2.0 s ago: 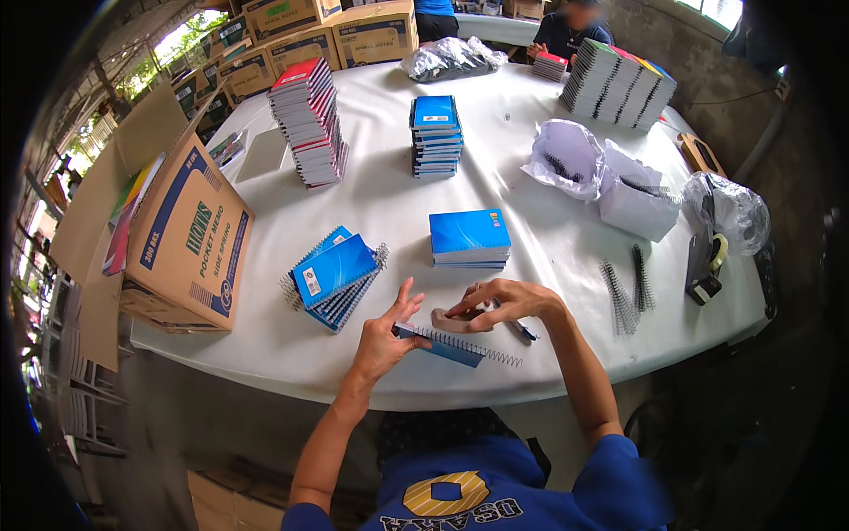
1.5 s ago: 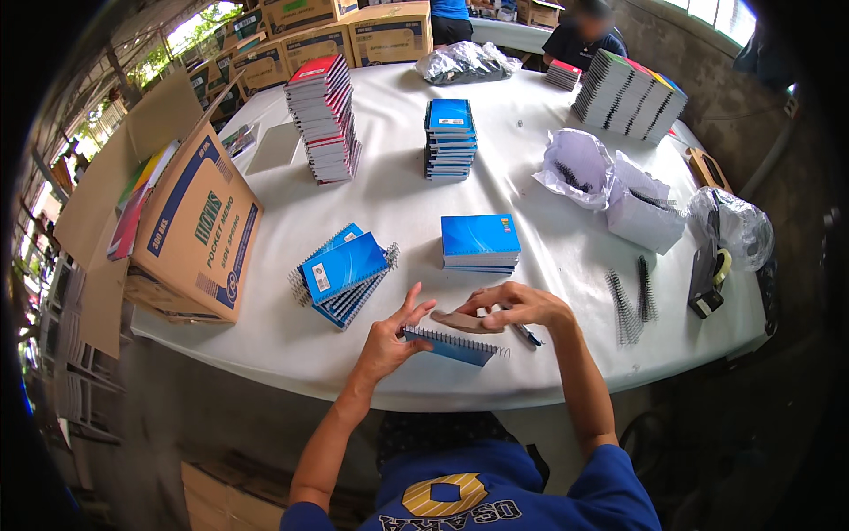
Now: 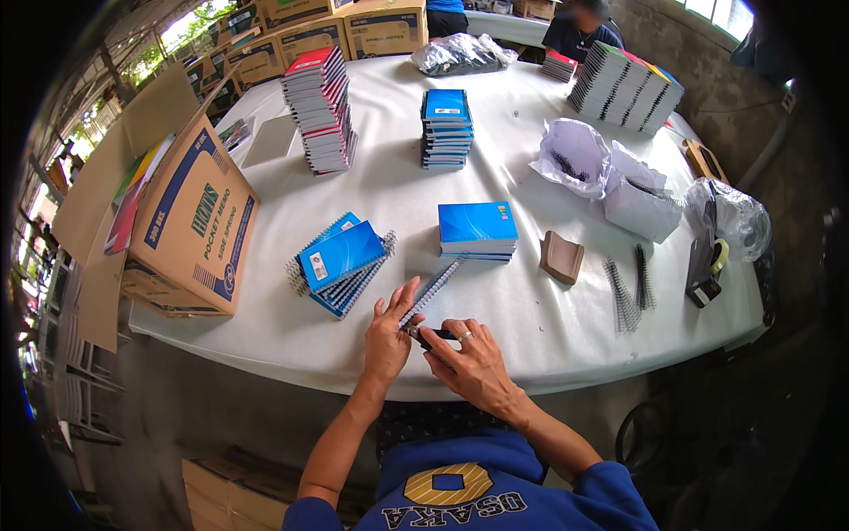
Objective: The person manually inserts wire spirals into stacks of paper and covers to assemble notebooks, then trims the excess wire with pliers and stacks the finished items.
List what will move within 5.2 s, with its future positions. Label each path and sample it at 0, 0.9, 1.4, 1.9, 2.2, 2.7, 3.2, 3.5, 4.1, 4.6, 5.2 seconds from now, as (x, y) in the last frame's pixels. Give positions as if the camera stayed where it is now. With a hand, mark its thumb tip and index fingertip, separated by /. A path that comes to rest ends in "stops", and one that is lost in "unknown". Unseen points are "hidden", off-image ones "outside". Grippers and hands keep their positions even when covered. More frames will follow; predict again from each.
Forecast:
blue pocket notebook: (430, 293) (405, 249) (400, 230) (344, 237) (350, 237) (342, 256) (336, 256) stops
blue pocket notebook: (478, 222) (478, 222) (478, 222) (478, 222) (478, 222) (478, 222) (478, 222) (478, 222) (478, 222) (478, 222) (444, 229)
blue-handled pliers: (432, 337) (501, 310) stops
left hand: (415, 320)/(416, 281) (391, 302)/(411, 270) (357, 261)/(349, 240) (300, 197)/(319, 207) (337, 215)/(341, 215) (336, 221)/(343, 237) (286, 304)/(280, 295) (300, 285)/(319, 287) (301, 262)/(295, 238) (314, 226)/(303, 204) (453, 248)/(448, 208)
right hand: (432, 356)/(425, 329) (431, 257)/(416, 250) (402, 207)/(380, 184) (349, 216)/(330, 209) (357, 261)/(340, 256) (379, 261)/(375, 253) (356, 203)/(377, 216) (337, 210)/(365, 231) (366, 291)/(375, 289) (434, 244)/(441, 239) (469, 240)/(472, 225)

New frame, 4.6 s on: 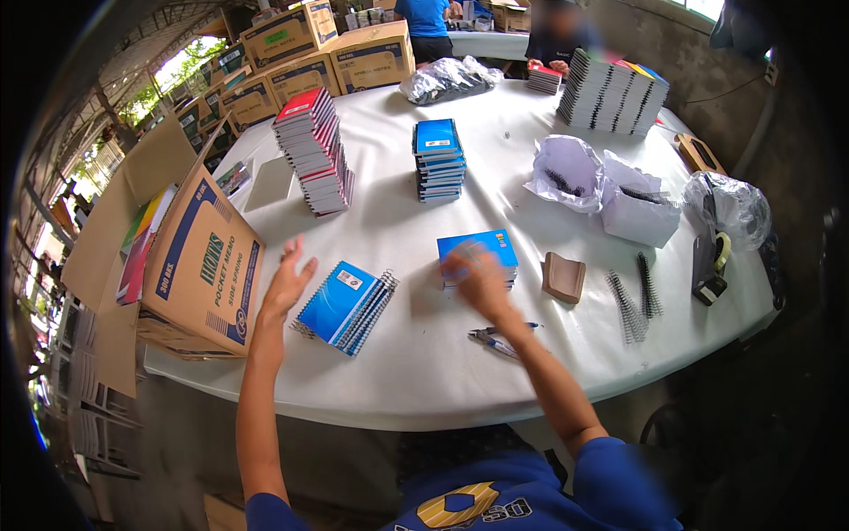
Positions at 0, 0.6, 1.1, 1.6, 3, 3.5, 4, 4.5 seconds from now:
blue pocket notebook: (478, 250) (439, 265) (445, 361) (461, 365) (436, 364) (435, 366) (435, 368) (444, 367)
brown curved pad: (564, 277) (564, 277) (564, 277) (564, 277) (564, 277) (564, 277) (564, 277) (486, 350)
wire spiral: hidden hidden hidden hidden (484, 354) (487, 353) (496, 369) (501, 362)
left hand: (315, 269)/(303, 247) (450, 282)/(442, 243) (422, 368)/(386, 308) (467, 364)/(476, 329) (479, 367)/(478, 334) (479, 365)/(488, 327) (474, 378)/(473, 351) (453, 374)/(451, 320)
right hand: (434, 277)/(440, 272) (465, 273)/(466, 259) (459, 362)/(458, 353) (559, 299)/(558, 283) (491, 353)/(485, 343) (495, 358)/(492, 340) (497, 353)/(495, 340) (497, 350)/(478, 341)

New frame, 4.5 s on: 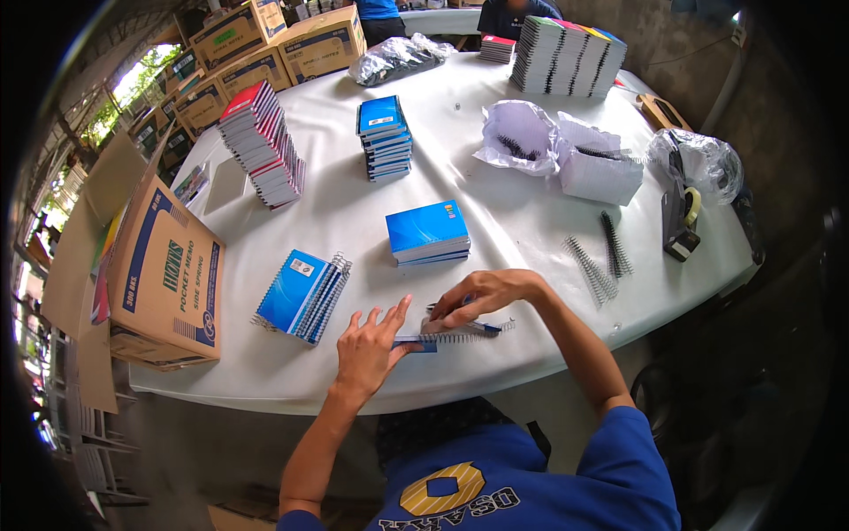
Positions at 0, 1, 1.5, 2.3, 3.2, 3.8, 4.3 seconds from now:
blue pocket notebook: (409, 344) (407, 341) (407, 339) (408, 334) (401, 312) (365, 283) (313, 277)
brown curved pad: (446, 323) (412, 315) (397, 323) (440, 292) (524, 259) stops
blue-handled pliers: (478, 325) (478, 325) (478, 325) (478, 325) (418, 354) (420, 340) (488, 312)
wire spiral: (467, 335) (438, 332) (418, 329) (397, 319) (399, 309) (374, 294) hidden
left hand: (420, 351)/(411, 295) (403, 345)/(377, 283) (390, 343)/(354, 293) (378, 344)/(370, 303) (395, 335)/(378, 307) (369, 324)/(360, 294) (314, 342)/(313, 292)
right hand: (459, 322)/(441, 315) (429, 317)/(411, 311) (425, 313)/(406, 312) (461, 301)/(449, 286) (422, 373)/(409, 342) (428, 347)/(413, 339) (468, 231)/(482, 224)

